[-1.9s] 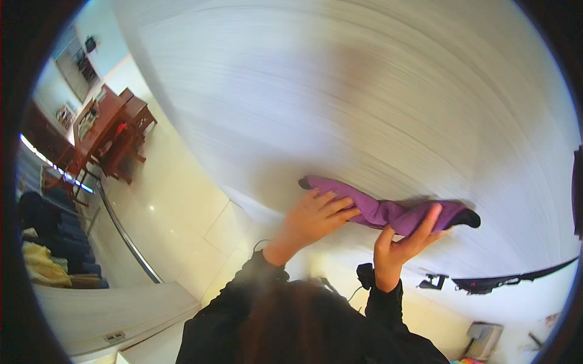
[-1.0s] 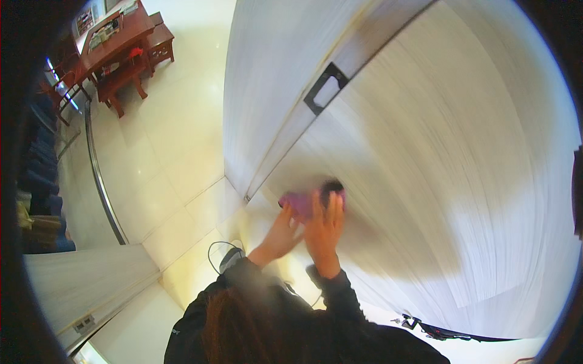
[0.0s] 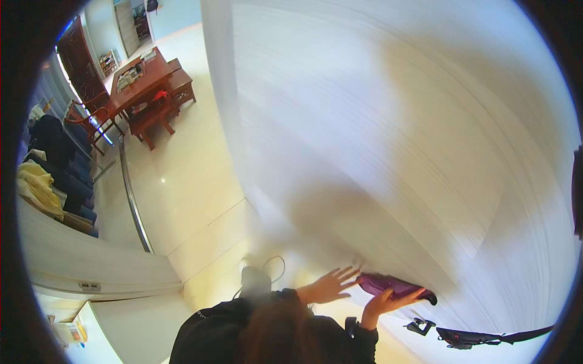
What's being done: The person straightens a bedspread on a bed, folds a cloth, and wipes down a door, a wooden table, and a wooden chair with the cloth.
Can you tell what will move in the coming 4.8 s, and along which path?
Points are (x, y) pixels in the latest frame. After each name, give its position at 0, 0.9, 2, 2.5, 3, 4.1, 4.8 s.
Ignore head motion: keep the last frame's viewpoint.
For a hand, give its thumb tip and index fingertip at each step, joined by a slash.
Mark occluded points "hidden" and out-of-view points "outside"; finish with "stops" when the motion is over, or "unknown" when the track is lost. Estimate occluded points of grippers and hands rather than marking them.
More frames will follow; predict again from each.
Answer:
purple cloth with black trim: (395, 288) (249, 147) (170, 117) (146, 104) (138, 95) (147, 80) (154, 75)
left hand: (349, 295)/(362, 278) (197, 209)/(192, 194) (169, 123)/(163, 114) (136, 119)/(138, 114) (130, 104)/(130, 105) (142, 89)/(142, 88) (153, 77)/(152, 74)
right hand: (393, 288)/(423, 285) (241, 154)/(236, 134) (175, 111)/(174, 110) (152, 91)/(152, 90) (149, 82)/(147, 81) (157, 74)/(155, 71) (157, 72)/(157, 70)

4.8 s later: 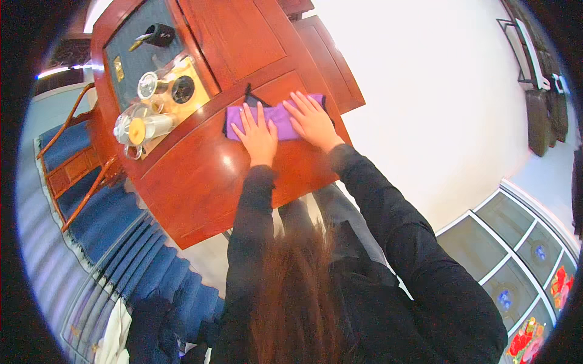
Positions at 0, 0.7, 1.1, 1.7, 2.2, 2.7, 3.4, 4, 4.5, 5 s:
purple cloth with black trim: (277, 120) (275, 113) (275, 108) (256, 180) (224, 170) (211, 151) (210, 150) (247, 193) (200, 214) (162, 199)
left hand: (269, 118)/(259, 100) (270, 114)/(259, 95) (270, 109)/(259, 90) (251, 183)/(239, 170) (213, 166)/(195, 156) (200, 156)/(183, 147) (194, 152)/(179, 144) (234, 198)/(216, 195) (194, 218)/(180, 218) (164, 205)/(152, 206)
right hand: (291, 117)/(285, 99) (292, 108)/(283, 90) (292, 99)/(288, 83) (272, 174)/(269, 159) (237, 159)/(222, 147) (222, 139)/(209, 125) (217, 136)/(205, 124) (256, 179)/(244, 166) (200, 205)/(183, 195) (159, 192)/(145, 186)

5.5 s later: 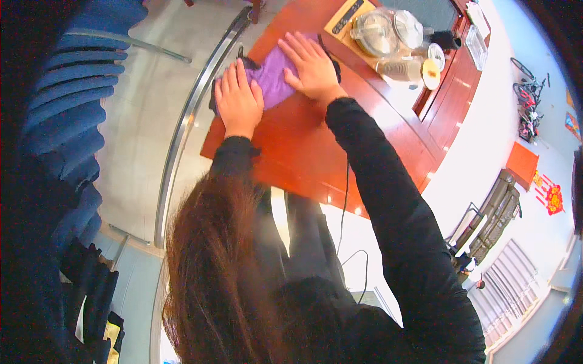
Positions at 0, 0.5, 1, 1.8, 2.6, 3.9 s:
purple cloth with black trim: (272, 77) (281, 145) (377, 202) (426, 149) (426, 150) (276, 73)
left hand: (255, 78)/(240, 57) (266, 134)/(251, 116) (374, 192)/(378, 173) (422, 136)/(431, 123) (427, 140)/(437, 130) (261, 69)/(264, 48)
right hand: (283, 68)/(280, 38) (293, 146)/(303, 123) (385, 206)/(399, 194) (431, 155)/(442, 145) (431, 155)/(444, 146) (284, 69)/(305, 46)

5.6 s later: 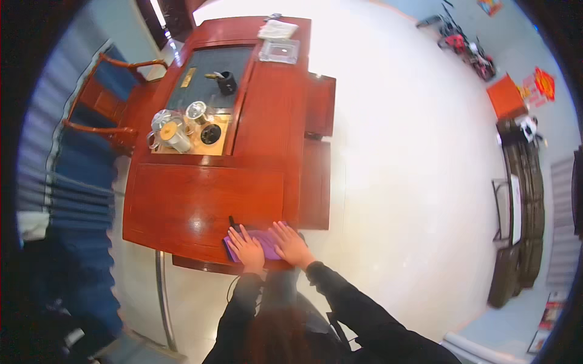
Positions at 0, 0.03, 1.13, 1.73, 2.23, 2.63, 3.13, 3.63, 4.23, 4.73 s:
purple cloth with black trim: (261, 244) (263, 243) (286, 190) (267, 159) (251, 143) (244, 140) (241, 140) (282, 144) (282, 144) (264, 104)
left hand: (253, 236)/(239, 223) (255, 235)/(240, 222) (279, 197)/(262, 200) unknown
right hand: (275, 244)/(271, 226) (276, 243)/(271, 224) (288, 173)/(274, 163) (264, 145)/(253, 134) (248, 133)/(234, 127) (238, 129)/(225, 126) (237, 129)/(225, 123) (281, 131)/(268, 123) (281, 131)/(267, 126) (266, 91)/(255, 86)

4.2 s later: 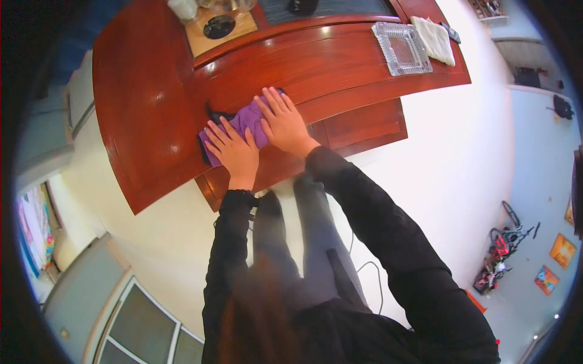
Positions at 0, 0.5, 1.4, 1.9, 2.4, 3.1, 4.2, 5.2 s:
purple cloth with black trim: (246, 126) (303, 67) (312, 40) (268, 63) (182, 142) (348, 86) (325, 46) (208, 149)
left hand: (246, 125)/(222, 114) (299, 67)/(275, 51) (313, 36)/(290, 20) (255, 64)/(243, 47) (186, 151)/(166, 146) (341, 89)/(327, 70) (318, 46)/(304, 30) (205, 157)/(187, 153)
right hand: (264, 114)/(261, 91) (325, 60)/(325, 41) (331, 32)/(329, 17) (283, 55)/(293, 36) (182, 126)/(175, 106) (364, 81)/(364, 61) (336, 39)/(341, 21) (215, 140)/(205, 121)

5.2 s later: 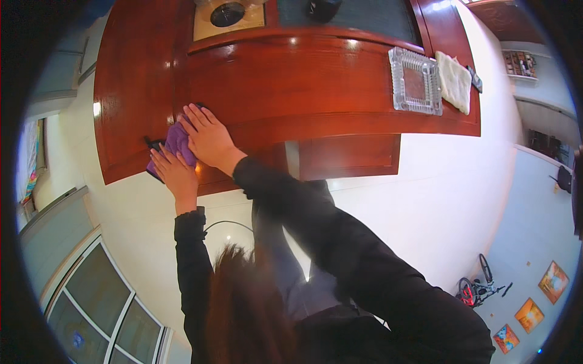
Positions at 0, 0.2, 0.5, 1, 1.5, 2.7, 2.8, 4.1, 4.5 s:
purple cloth with black trim: (179, 142) (215, 150) (325, 132) (356, 131) (247, 143) (367, 131) (367, 131) (215, 188) (337, 192)
left hand: (176, 149)/(160, 141) (209, 153)/(190, 142) (320, 132)/(305, 112) (351, 137)/(352, 112) (241, 149)/(229, 123) (360, 131)/(362, 108) (360, 131)/(363, 110) (230, 202)/(224, 199) (320, 202)/(313, 196)
right hand: (187, 136)/(182, 113) (232, 145)/(223, 123) (347, 129)/(345, 106) (369, 136)/(379, 114) (264, 147)/(257, 110) (384, 139)/(383, 113) (382, 138)/(380, 113) (217, 180)/(202, 183) (354, 177)/(352, 170)

